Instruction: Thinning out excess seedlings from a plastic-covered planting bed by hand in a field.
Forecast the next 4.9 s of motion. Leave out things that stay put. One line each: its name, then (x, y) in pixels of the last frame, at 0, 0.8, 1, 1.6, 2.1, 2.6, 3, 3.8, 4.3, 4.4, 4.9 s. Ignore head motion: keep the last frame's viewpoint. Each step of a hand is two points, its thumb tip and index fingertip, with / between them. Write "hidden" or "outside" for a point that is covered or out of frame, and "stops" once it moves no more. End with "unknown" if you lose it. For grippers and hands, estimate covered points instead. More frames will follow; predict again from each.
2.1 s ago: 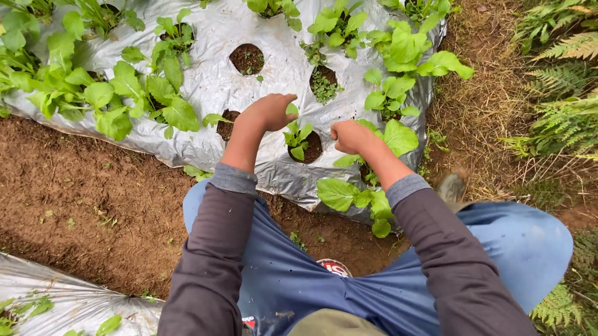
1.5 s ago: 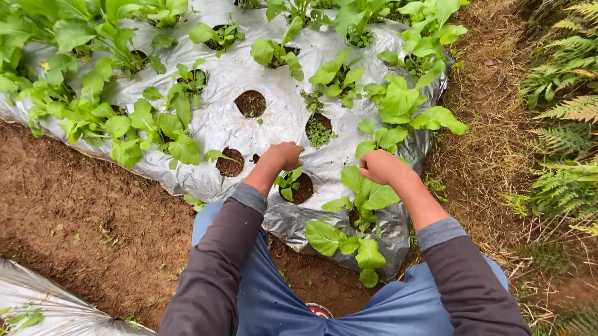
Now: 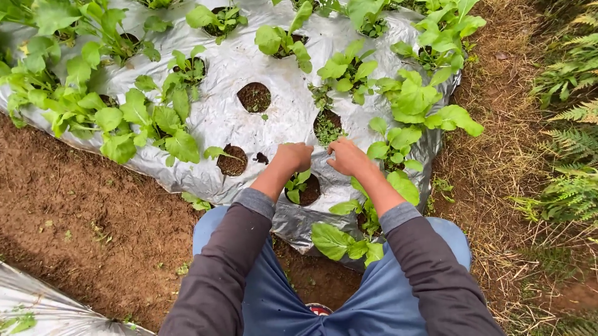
clump of small-leaved green seedlings: (327, 131) (327, 131) (323, 128) (324, 127) (319, 132) (317, 130) (332, 118) (331, 114) (332, 126) (330, 123) (320, 126)
left hand: (308, 160)/(310, 154) (304, 163)/(313, 159) (302, 163)/(312, 159) (303, 165)/(312, 159) (303, 166)/(314, 158) (302, 166)/(314, 158) (302, 167)/(314, 159) (302, 164)/(312, 150) (306, 165)/(306, 136) stops
right hand: (328, 161)/(330, 154) (323, 145)/(327, 137) (326, 142)/(325, 138) (328, 132)/(327, 124) (322, 139)/(318, 133) (316, 136)/(314, 124) (331, 119)/(335, 120) (330, 115)/(333, 121) (336, 126)/(341, 115) (333, 128)/(338, 118) (321, 131)/(323, 125)

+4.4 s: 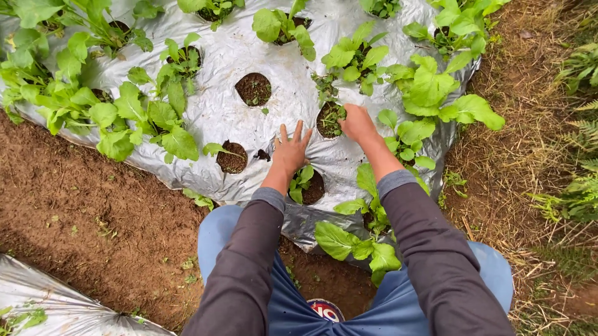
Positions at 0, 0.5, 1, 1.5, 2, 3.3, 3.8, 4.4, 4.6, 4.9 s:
clump of small-leaved green seedlings: (335, 116) (325, 118) (335, 117) (349, 110) (329, 124) (332, 122) (335, 120) (338, 109) (324, 121) (329, 119)
right hand: (339, 122)/(344, 111) (326, 125)/(328, 118) (337, 122)/(334, 121) (343, 109)/(348, 111) (335, 129)/(340, 114) (339, 130)/(340, 133) (335, 123)/(345, 130) (333, 116)/(330, 110) (322, 132)/(322, 114) (327, 122)/(326, 119)

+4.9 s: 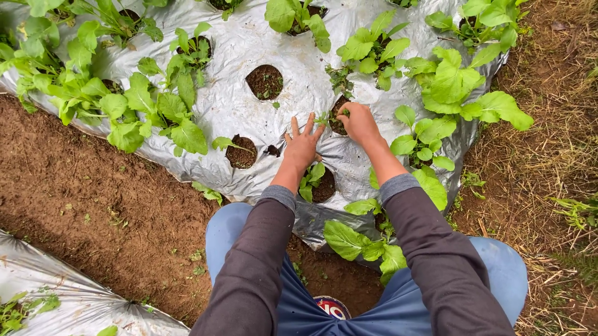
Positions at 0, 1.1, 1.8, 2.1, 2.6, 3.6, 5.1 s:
clump of small-leaved green seedlings: (342, 114) (343, 123) (339, 118) (345, 113) (348, 112) (356, 108) (338, 116)
right hand: (340, 116)/(339, 114) (341, 129)/(338, 128) (333, 125)/(335, 117) (340, 113)/(340, 114) (344, 129)/(350, 131) (350, 108)/(350, 110) (343, 122)/(344, 118)

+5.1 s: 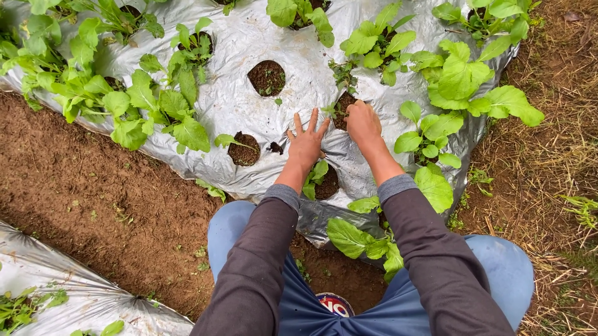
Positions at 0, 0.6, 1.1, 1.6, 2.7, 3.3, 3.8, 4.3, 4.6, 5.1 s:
clump of small-leaved green seedlings: (342, 113) (350, 106) (357, 104) hidden (356, 110) (341, 105) (351, 150) (312, 228) hidden hidden
left hand: (322, 158)/(327, 121) (321, 158)/(326, 121) (321, 159)/(326, 121) (321, 157)/(327, 122) (321, 158)/(326, 122) (321, 157)/(326, 122) (317, 153)/(323, 131) (283, 147)/(285, 128) (292, 143)/(294, 121) (283, 129)/(289, 112)
right hand: (347, 119)/(348, 115) (349, 115)/(351, 111) (354, 110)/(354, 104) (350, 118)/(352, 117) (357, 118)/(355, 112) (345, 110)/(348, 99) (341, 161)/(340, 146) (322, 226)/(313, 214) (328, 229)/(327, 221) (322, 234)/(317, 219)

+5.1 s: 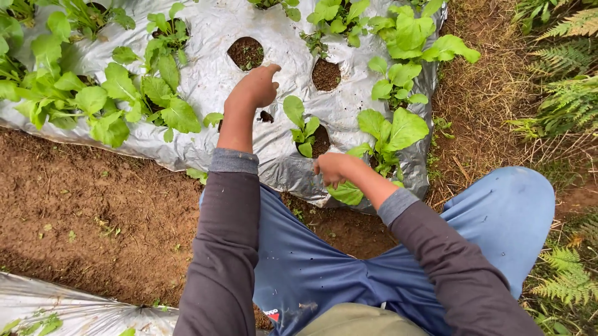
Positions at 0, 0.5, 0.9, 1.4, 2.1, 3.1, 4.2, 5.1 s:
left hand: (277, 84)/(278, 69) (257, 74)/(269, 56) (284, 66)/(285, 56) (257, 80)/(261, 69) (213, 139)/(210, 125) (213, 124)/(207, 111) stops
right hand: (325, 186)/(317, 175) (334, 118)/(341, 114) (352, 120)/(354, 128) (358, 75)/(336, 80) (250, 93)/(246, 91) (239, 127)/(241, 125) (234, 128)/(235, 127) (243, 129)/(245, 131)

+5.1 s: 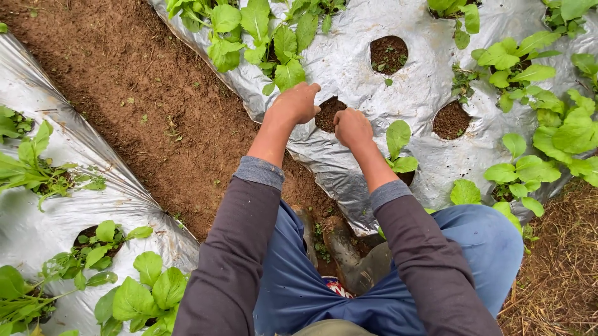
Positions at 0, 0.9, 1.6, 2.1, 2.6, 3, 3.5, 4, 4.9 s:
left hand: (319, 108)/(316, 92) (317, 109)/(314, 92) (335, 104)/(334, 83) (365, 111)/(371, 91) (360, 106)/(366, 84) (355, 107)/(362, 86) stops
right hand: (336, 124)/(337, 126) (332, 120)/(330, 117) (373, 122)/(364, 109) (404, 73)/(402, 71) (396, 66)/(398, 59) (400, 52)/(399, 50) (387, 55)/(394, 48) (405, 40)/(404, 39) (391, 58)/(388, 57)

